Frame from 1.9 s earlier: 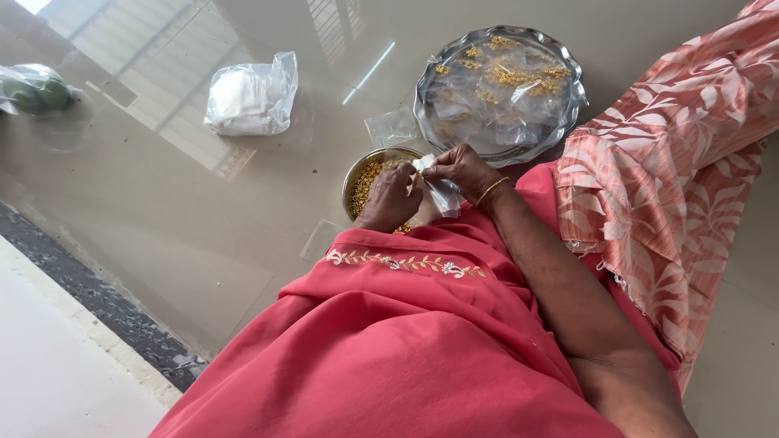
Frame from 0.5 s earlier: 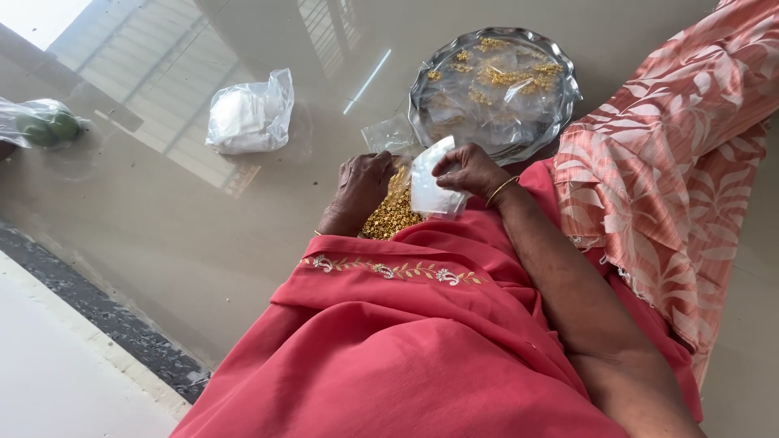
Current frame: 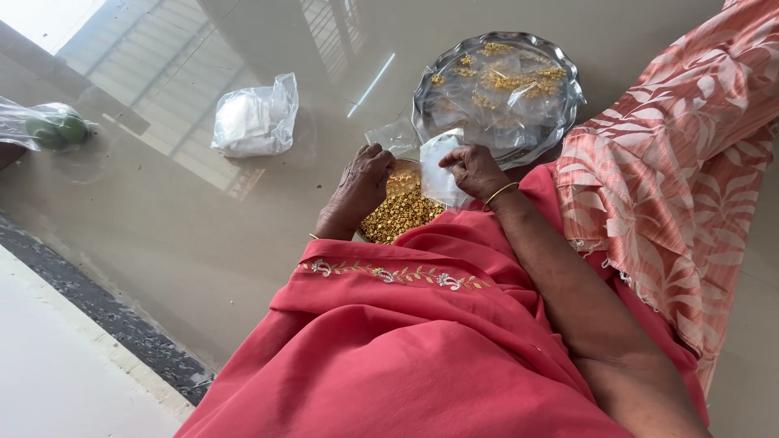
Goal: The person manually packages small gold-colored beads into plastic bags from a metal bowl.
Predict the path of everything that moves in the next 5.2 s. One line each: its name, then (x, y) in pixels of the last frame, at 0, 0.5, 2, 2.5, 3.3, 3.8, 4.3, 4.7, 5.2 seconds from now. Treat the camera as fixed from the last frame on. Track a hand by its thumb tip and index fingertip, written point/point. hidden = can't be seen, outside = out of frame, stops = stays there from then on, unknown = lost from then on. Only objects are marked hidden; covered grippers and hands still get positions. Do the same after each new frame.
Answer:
stack of small plastic bags: (442, 168) (436, 182) (534, 113) (562, 105) (484, 193) hidden hidden hidden hidden
small clear plastic bag: (316, 250) (316, 250) (316, 250) (316, 250) (316, 250) (316, 250) (316, 250) (309, 233) (308, 177)
small clear plastic bag: (404, 175) (413, 158) (465, 178) (465, 178) hidden hidden hidden hidden hidden
left hand: (388, 170)/(393, 163) (403, 175)/(397, 164) (369, 172)/(353, 153) (445, 176)/(437, 157) (477, 143)/(467, 140) (466, 177)/(463, 170) (272, 243)/(253, 251) (333, 250)/(298, 208) (318, 195)/(313, 198)
right hand: (455, 166)/(441, 163) (418, 183)/(422, 169) (541, 117)/(580, 88) (576, 114)/(592, 107) (502, 168)/(501, 170) (544, 141)/(541, 142) (442, 234)/(435, 233) (435, 233)/(436, 235) (427, 185)/(426, 183)

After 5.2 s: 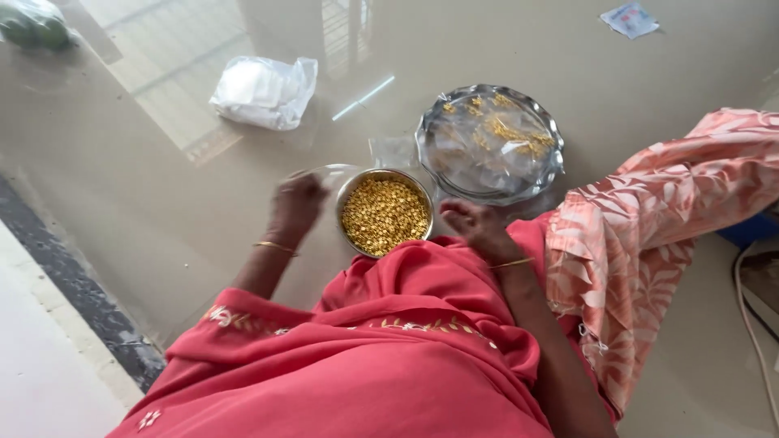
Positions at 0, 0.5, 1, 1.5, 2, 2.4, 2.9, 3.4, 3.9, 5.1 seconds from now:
small clear plastic bag: (338, 176) (460, 208) (474, 203) (471, 227) (526, 209) (464, 238) hidden hidden hidden hidden
small clear plastic bag: (392, 151) (392, 151) (401, 135) (469, 211) (522, 199) (460, 230) hidden hidden hidden hidden
left hand: (324, 191)/(318, 193) (411, 143)/(400, 141) (391, 145)/(384, 128) (469, 217)/(466, 215) (456, 204)/(453, 185) (447, 191)/(448, 197) (461, 181)/(464, 189) (458, 197)/(460, 194) (347, 203)/(337, 204) (290, 240)/(268, 205)
right hand: (445, 218)/(439, 214) (495, 202)/(494, 190) (495, 204)/(496, 198) (473, 222)/(477, 214) (533, 202)/(553, 188) (481, 235)/(474, 220) (516, 207)/(530, 194) (513, 205)/(522, 195) (457, 226)/(457, 225) (558, 215)/(586, 202)

